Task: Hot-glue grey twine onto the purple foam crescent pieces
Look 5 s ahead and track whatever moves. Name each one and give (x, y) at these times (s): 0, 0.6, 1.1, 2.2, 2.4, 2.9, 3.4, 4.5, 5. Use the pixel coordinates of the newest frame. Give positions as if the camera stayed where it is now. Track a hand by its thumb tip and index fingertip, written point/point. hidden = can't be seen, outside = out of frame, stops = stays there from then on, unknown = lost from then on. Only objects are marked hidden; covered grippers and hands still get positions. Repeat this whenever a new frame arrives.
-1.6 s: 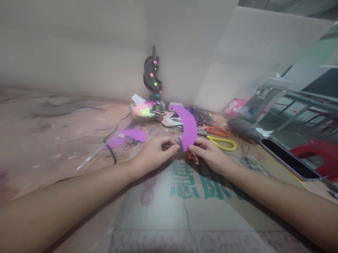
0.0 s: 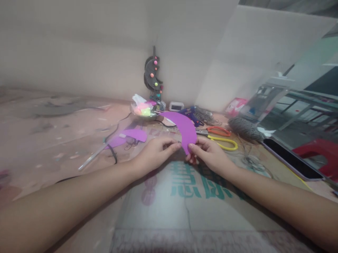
purple foam crescent: (186, 127) (182, 129) (181, 128) (181, 128) (184, 127) (190, 128) (196, 125) (193, 174) (189, 171)
grey twine strand: hidden hidden hidden hidden hidden hidden (178, 147) (181, 148) (187, 147)
left hand: (181, 147)/(181, 153) (178, 149)/(180, 155) (179, 152)/(181, 159) (181, 147)/(176, 157) (181, 146)/(176, 158) (182, 151)/(181, 155) (172, 134)/(173, 142) (180, 143)/(177, 149) (178, 141)/(175, 149)
right hand: (186, 145)/(187, 150) (189, 151)/(192, 146) (184, 155)/(187, 154) (190, 142)/(192, 148) (188, 144)/(192, 150) (189, 144)/(190, 147) (190, 143)/(192, 145) (192, 143)/(186, 133) (197, 141)/(191, 141)

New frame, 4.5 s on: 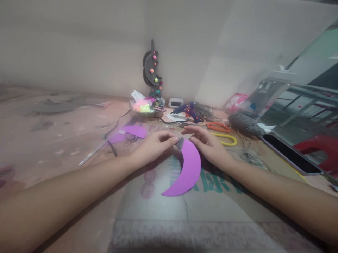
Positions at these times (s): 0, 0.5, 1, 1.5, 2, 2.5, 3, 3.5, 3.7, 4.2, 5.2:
purple foam crescent: (191, 169) (187, 166) (186, 159) (187, 161) (187, 161) (185, 159) (183, 162) (183, 163) stops
blue hot glue gun: (187, 109) (187, 109) (187, 109) (187, 109) (187, 107) (212, 115) (208, 145) (207, 146) stops
grey twine strand: (180, 143) (186, 142) (184, 163) (184, 164) (184, 165) (183, 163) (181, 164) (182, 165) stops
left hand: (179, 138)/(176, 145) (177, 137)/(174, 145) (173, 132)/(169, 141) (173, 132)/(170, 141) (174, 133)/(169, 141) (171, 131)/(169, 139) (172, 133)/(167, 140) (172, 134)/(167, 141) stops
right hand: (190, 139)/(185, 129) (196, 136)/(190, 137) (217, 134)/(208, 127) (193, 118)/(195, 113) (186, 115)/(188, 114) (203, 125)/(202, 129) (203, 152)/(205, 155) (201, 152)/(205, 154) (202, 152)/(206, 153) (200, 152)/(208, 155) (199, 153)/(207, 155)

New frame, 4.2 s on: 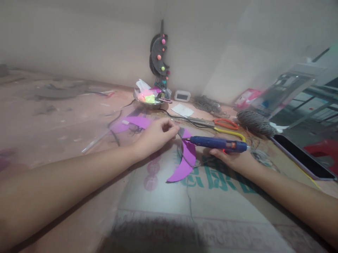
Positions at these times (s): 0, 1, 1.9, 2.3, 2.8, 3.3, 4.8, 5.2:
purple foam crescent: (188, 160) (188, 160) (189, 158) (189, 160) (190, 160) (190, 161) (190, 156) (188, 153)
blue hot glue gun: (218, 143) (218, 144) (219, 142) (220, 142) (221, 139) (223, 139) (207, 92) (194, 100)
grey twine strand: (186, 162) (187, 162) (187, 160) (187, 162) (187, 162) (187, 163) (189, 158) (187, 154)
right hand: (207, 148)/(215, 151) (205, 149)/(213, 151) (209, 146)/(215, 149) (208, 145)/(216, 149) (209, 143)/(217, 147) (210, 142)/(214, 144) (205, 97)/(206, 99) (193, 104)/(195, 105)

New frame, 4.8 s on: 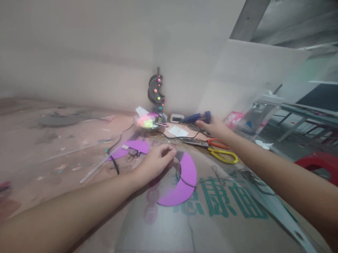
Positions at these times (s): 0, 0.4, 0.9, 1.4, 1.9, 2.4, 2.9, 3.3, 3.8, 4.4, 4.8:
purple foam crescent: (187, 181) (186, 177) (187, 174) (184, 179) (184, 183) (185, 187) (187, 192) (190, 198) (191, 202) (196, 183) (197, 181)
blue hot glue gun: (197, 118) (187, 124) stops
grey twine strand: (186, 183) (185, 178) (186, 177) (187, 159) (184, 161) (185, 166) (186, 162) (187, 166) (187, 167) (183, 156) (183, 156)
left hand: (176, 151)/(174, 159) (175, 148)/(174, 154) (174, 146)/(172, 152) (174, 149)/(171, 156) (176, 151)/(173, 158) (178, 155)/(173, 162) (180, 158)/(176, 164) (184, 162)/(179, 169) (186, 163)/(181, 170) (181, 153)/(175, 160) (181, 152)/(176, 161)
right hand: (196, 122)/(197, 123) (187, 127)/(189, 127) (197, 152)/(195, 152) (200, 158)/(200, 163) (194, 157)/(189, 142) (194, 159)/(194, 161) (194, 156)/(193, 158) (194, 157)/(193, 160) (193, 158)/(193, 161) (196, 152)/(194, 146) (193, 157)/(197, 166)

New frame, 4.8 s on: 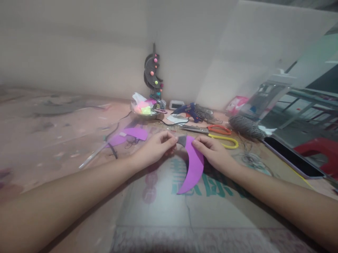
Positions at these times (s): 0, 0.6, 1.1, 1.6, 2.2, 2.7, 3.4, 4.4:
purple foam crescent: (195, 165) (198, 180) (198, 182) (198, 177) (198, 175) (199, 168) (197, 171) (197, 169)
left hand: (180, 137)/(175, 146) (183, 144)/(178, 153) (180, 145)/(176, 152) (185, 146)/(181, 156) (183, 144)/(177, 155) (181, 139)/(177, 153) (178, 143)/(173, 153) (180, 145)/(177, 150)
right hand: (192, 141)/(196, 150) (188, 151)/(195, 160) (188, 154)/(194, 162) (190, 149)/(196, 158) (190, 147)/(197, 157) (193, 143)/(200, 152) stops

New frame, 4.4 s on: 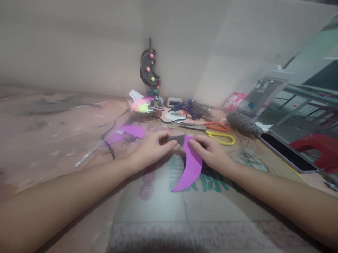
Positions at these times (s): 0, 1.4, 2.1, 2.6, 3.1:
purple foam crescent: (193, 165) (192, 180) (193, 168) (195, 163) (194, 130)
grey twine strand: (180, 139) (182, 146) (180, 141) (177, 139) (177, 126)
left hand: (177, 142)/(174, 147) (180, 143)/(177, 150) (179, 138)/(177, 151) (176, 137)/(172, 149) (166, 124)/(170, 138)
right hand: (189, 142)/(196, 151) (183, 155)/(189, 161) (186, 144)/(193, 154) (187, 143)/(188, 148) (202, 133)/(191, 129)

